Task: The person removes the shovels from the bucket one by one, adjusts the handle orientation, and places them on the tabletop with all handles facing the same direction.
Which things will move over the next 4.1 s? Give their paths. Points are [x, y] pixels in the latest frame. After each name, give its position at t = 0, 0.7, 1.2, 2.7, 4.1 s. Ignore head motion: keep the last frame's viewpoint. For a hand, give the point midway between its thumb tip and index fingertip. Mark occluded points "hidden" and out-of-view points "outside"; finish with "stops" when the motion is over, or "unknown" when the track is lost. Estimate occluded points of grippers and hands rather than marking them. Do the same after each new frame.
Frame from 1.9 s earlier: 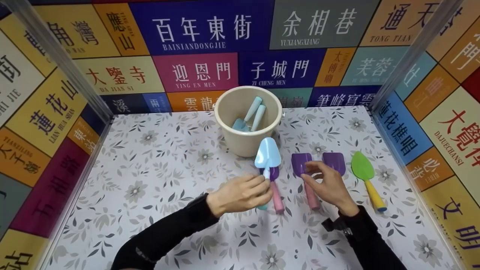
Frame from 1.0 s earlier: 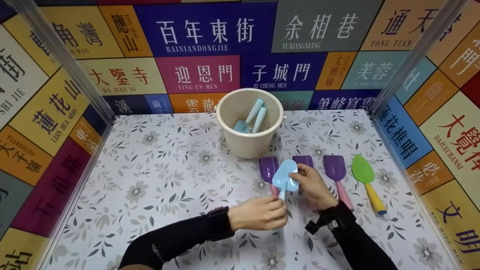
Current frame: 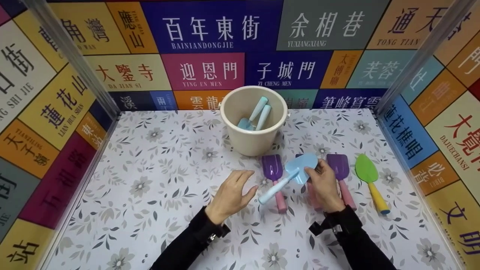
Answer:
light blue toy shovel: [289, 177] [282, 179] [280, 180] [270, 180] [237, 179]
left hand: [260, 177] [276, 181] [276, 185] [271, 185] [243, 184]
right hand: [312, 161] [303, 165] [300, 166] [298, 172] [334, 191]

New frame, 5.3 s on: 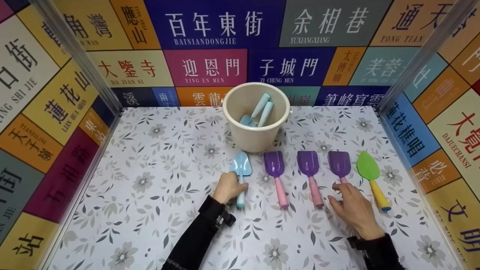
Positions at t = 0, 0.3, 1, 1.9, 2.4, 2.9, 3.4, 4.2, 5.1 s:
light blue toy shovel: [256, 112] [256, 112] [256, 112] [256, 112] [256, 112] [266, 99] [268, 97] [269, 98] [275, 113]
left hand: [248, 181] [248, 181] [247, 177] [253, 121] [266, 97] [273, 96] [273, 92] [277, 99] [279, 114]
right hand: [335, 189] [336, 189] [336, 190] [328, 188] [322, 187] [320, 187] [321, 188] stops

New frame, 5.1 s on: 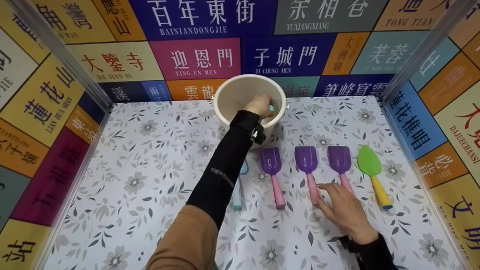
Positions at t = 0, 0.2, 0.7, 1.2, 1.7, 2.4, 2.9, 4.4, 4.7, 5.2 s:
light blue toy shovel: [270, 108] [267, 108] [257, 106] [246, 105] [239, 104] [230, 111] [216, 134] [276, 184] [279, 185] [284, 177]
left hand: [275, 108] [272, 105] [266, 104] [253, 102] [243, 94] [226, 102] [208, 134] [272, 211] [274, 212] [271, 194]
right hand: [322, 190] [322, 190] [325, 189] [323, 190] [323, 191] [324, 191] [326, 190] [293, 158] [293, 160] [306, 154]

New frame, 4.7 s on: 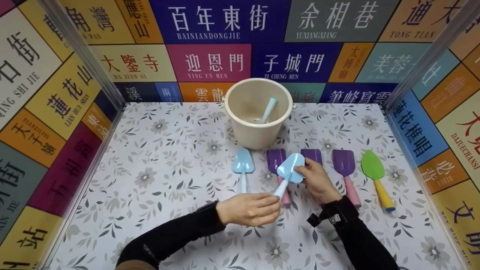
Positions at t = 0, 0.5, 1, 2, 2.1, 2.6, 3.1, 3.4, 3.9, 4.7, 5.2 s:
light blue toy shovel: [287, 181] [291, 176] [291, 175] [282, 180] [282, 180] [277, 178] [243, 173] [224, 168] [212, 173] [207, 176] [206, 177]
left hand: [281, 208] [279, 190] [275, 172] [282, 180] [282, 180] [278, 179] [249, 171] [232, 166] [217, 172] [212, 176] [210, 176]
right hand: [299, 161] [311, 155] [313, 157] [299, 160] [299, 160] [299, 164] [311, 176] [325, 181] [336, 189] [340, 190] [340, 191]

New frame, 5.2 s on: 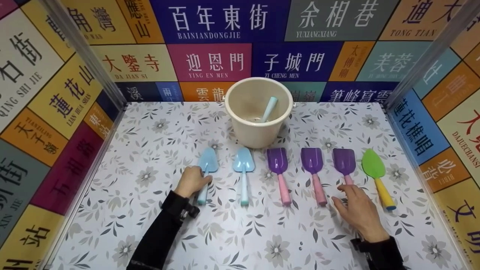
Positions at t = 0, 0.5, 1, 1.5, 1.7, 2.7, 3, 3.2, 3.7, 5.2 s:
light blue toy shovel: [205, 175] [205, 175] [213, 163] stops
light blue toy shovel: [268, 113] [268, 113] [268, 113] [268, 113] [268, 113] [268, 113] [268, 113] [268, 113] hidden [281, 107]
left hand: [211, 175] [212, 175] [211, 166] [225, 131] [235, 116] [270, 90] [275, 97] [275, 98] [278, 96] [284, 117]
right hand: [340, 190] [340, 190] [340, 191] [336, 190] [331, 190] [326, 190] [327, 192] [325, 194] [328, 191] [327, 197]

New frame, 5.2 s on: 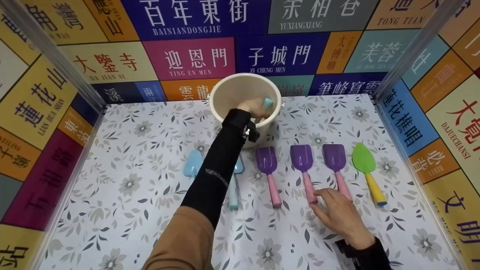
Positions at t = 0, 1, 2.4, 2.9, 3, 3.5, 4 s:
light blue toy shovel: [267, 105] [262, 106] [206, 116] [203, 139] [208, 143] [241, 161] [251, 169]
left hand: [271, 114] [267, 107] [197, 112] [188, 136] [192, 140] [223, 156] [235, 164]
right hand: [318, 196] [320, 196] [338, 192] [336, 184] [331, 181] [290, 167] [281, 164]

